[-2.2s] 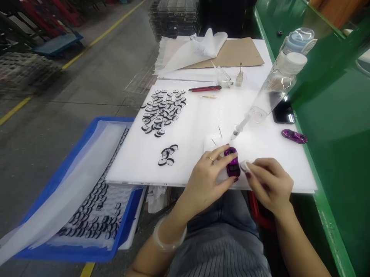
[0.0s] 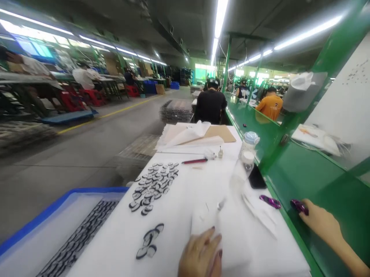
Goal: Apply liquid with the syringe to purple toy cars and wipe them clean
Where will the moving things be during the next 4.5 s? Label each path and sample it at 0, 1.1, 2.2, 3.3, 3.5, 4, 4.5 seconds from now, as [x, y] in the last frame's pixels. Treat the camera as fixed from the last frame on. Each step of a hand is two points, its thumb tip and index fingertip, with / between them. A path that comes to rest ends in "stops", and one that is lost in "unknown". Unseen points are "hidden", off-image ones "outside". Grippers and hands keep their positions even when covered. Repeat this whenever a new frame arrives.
purple toy car: [299, 206] [229, 254] [230, 251] [232, 249] [233, 249] [233, 253] [224, 241]
clear plastic syringe: [221, 205] [246, 219] [277, 268] [286, 263] [286, 263] [234, 201] [247, 232]
left hand: [211, 246]/[221, 237] outside/[233, 246] [242, 271]/[233, 243] [246, 268]/[234, 239] [247, 266]/[233, 240] [246, 276]/[233, 242] [234, 261]/[227, 235]
right hand: [304, 208]/[303, 205] [257, 227]/[238, 227] [284, 257]/[268, 276] [295, 271]/outside [254, 260]/outside [248, 196]/[238, 214] [246, 191]/[246, 192]

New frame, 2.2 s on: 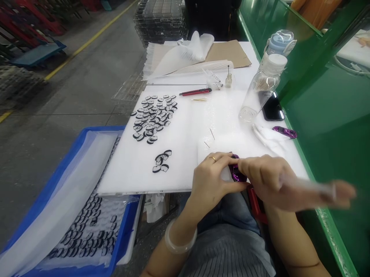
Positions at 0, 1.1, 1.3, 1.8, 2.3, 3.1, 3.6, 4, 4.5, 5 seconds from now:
purple toy car: [237, 169] [239, 168] [240, 168] [239, 170] [231, 162] [229, 162] [230, 162] [230, 162] [227, 155] [227, 155]
clear plastic syringe: [292, 183] [301, 179] [300, 179] [245, 128] [256, 156] [257, 151] [258, 146] [236, 117] [234, 121] [234, 121]
white wiping cloth: [271, 138] [271, 138] [271, 138] [271, 138] [271, 138] hidden hidden hidden [267, 144] [266, 196]
left hand: [246, 182]/[239, 164] [251, 181]/[241, 161] [252, 179]/[240, 161] [249, 185]/[239, 163] [238, 176]/[234, 158] [235, 173]/[232, 156] [235, 173]/[233, 156] [234, 172]/[232, 156] [232, 170]/[240, 157] [270, 193]/[240, 190]
right hand: [328, 175]/[280, 188] [346, 190]/[286, 190] [275, 177]/[283, 190] [276, 108]/[252, 135] [258, 122]/[257, 125] [250, 149]/[232, 152] [252, 143]/[243, 147] [239, 125]/[237, 125] [278, 127]/[275, 141] [276, 163]/[270, 175]

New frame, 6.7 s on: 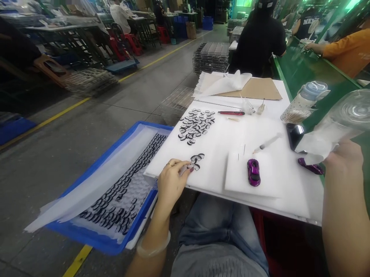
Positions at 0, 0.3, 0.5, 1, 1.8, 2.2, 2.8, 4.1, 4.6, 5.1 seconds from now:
white wiping cloth: hidden [312, 148] [359, 133] [319, 128] [265, 181] [260, 183] [299, 185] [267, 179] [269, 182] [266, 179]
clear bottle with white cap: hidden [349, 121] [322, 131] [293, 129] stops
small black-edged toy window: [190, 167] [190, 168] [188, 168] [187, 163] [254, 179] [255, 182] [253, 177] [255, 175] [254, 177] [255, 178]
left hand: [189, 168]/[190, 164] [191, 168]/[190, 166] [191, 168]/[187, 168] [187, 166]/[185, 162] [252, 179]/[254, 177] [256, 180]/[256, 178] [254, 181]/[253, 173] [252, 176]/[256, 168] [253, 180]/[263, 166] [254, 185]/[258, 167]

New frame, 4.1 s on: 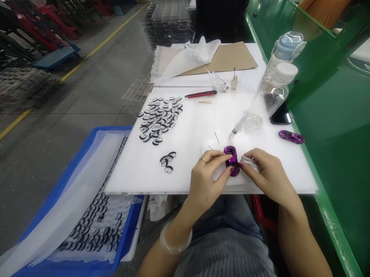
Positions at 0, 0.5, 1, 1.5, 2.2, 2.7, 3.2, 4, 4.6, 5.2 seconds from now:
purple toy car: [232, 161] [232, 162] [233, 164] [233, 164] [351, 196] [363, 214] outside outside hidden hidden
purple toy car: [308, 57] [308, 57] [308, 57] [308, 57] [308, 57] [317, 90] [346, 120] [230, 181] [231, 177] [232, 177]
clear plastic syringe: [238, 128] [238, 128] [238, 128] [238, 128] [238, 128] [238, 128] [238, 128] [268, 135] [283, 164] [285, 167]
white wiping cloth: [250, 162] [251, 165] [248, 163] [276, 146] stops
left hand: [230, 166]/[232, 156] [231, 170]/[240, 152] [234, 174]/[236, 153] [232, 161]/[235, 154] [230, 164]/[232, 155] unknown
right hand: [241, 162]/[242, 164] [244, 164]/[245, 167] [253, 162]/[251, 162] [266, 151]/[264, 146] [345, 196]/[349, 189] [303, 100]/[307, 101] [323, 137]/[326, 134] [248, 137]/[240, 138] [333, 153]/[279, 178] [342, 163]/[279, 181]

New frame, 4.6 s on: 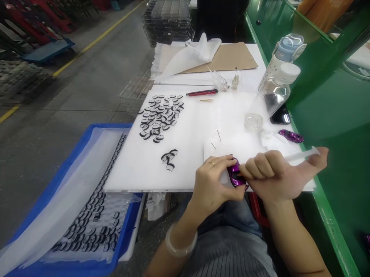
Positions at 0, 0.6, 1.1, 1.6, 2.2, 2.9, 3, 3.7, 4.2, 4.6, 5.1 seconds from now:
purple toy car: [236, 173] [236, 173] [238, 173] [239, 174] [233, 166] stops
clear plastic syringe: [286, 160] [288, 164] [294, 184] [280, 122] [245, 131] stops
white wiping cloth: [274, 142] [274, 142] [274, 142] [273, 137] [272, 132] hidden hidden hidden [304, 115] [311, 87] [235, 189]
clear bottle with white cap: [270, 98] [270, 98] [270, 98] [270, 98] [270, 98] [270, 98] [270, 98] [279, 102] [284, 104] [277, 99] [277, 99]
small black-edged toy window: hidden hidden hidden hidden hidden [168, 165] [169, 166] [174, 171] [226, 172] [221, 174] [224, 185]
left hand: [239, 182]/[239, 164] [239, 181]/[239, 164] [241, 180]/[239, 163] [241, 182]/[238, 166] [231, 180]/[237, 169] [170, 166]/[174, 165] [169, 168]/[173, 167] [175, 171]/[176, 169] [224, 170]/[226, 163] [219, 175]/[225, 167] [230, 188]/[232, 177]
right hand: [335, 148]/[282, 174] [344, 157]/[282, 177] outside/[291, 195] [273, 108]/[248, 139] [270, 130]/[268, 134] unknown

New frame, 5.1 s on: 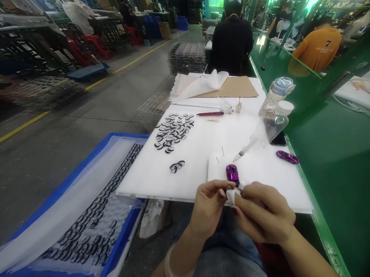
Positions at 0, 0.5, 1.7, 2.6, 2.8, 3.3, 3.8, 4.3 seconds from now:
purple toy car: [233, 175] [233, 175] [234, 177] [272, 169] [334, 190] [350, 221] stops
purple toy car: [287, 157] [287, 157] [287, 157] [287, 157] [287, 157] [293, 155] [230, 184] [237, 185]
clear plastic syringe: [245, 150] [245, 150] [245, 150] [245, 150] [245, 150] [245, 150] [245, 150] [280, 167]
white wiping cloth: [234, 196] [267, 186] [247, 182] [273, 173] [277, 171] stops
small black-edged toy window: [225, 192] [227, 186] [234, 183] hidden hidden hidden hidden hidden
left hand: [230, 193]/[232, 186] [229, 188]/[228, 181] [231, 186]/[235, 176] [223, 181]/[230, 169] [226, 184]/[234, 173] [229, 188]/[236, 179] [234, 197]/[237, 178] [245, 199]/[243, 178]
right hand: [241, 200]/[233, 198] [255, 186]/[256, 186] [242, 182]/[240, 182] [265, 177]/[269, 165] [323, 194]/[329, 185] [292, 159]/[289, 151] [239, 165]/[240, 159] [262, 165]/[255, 168]

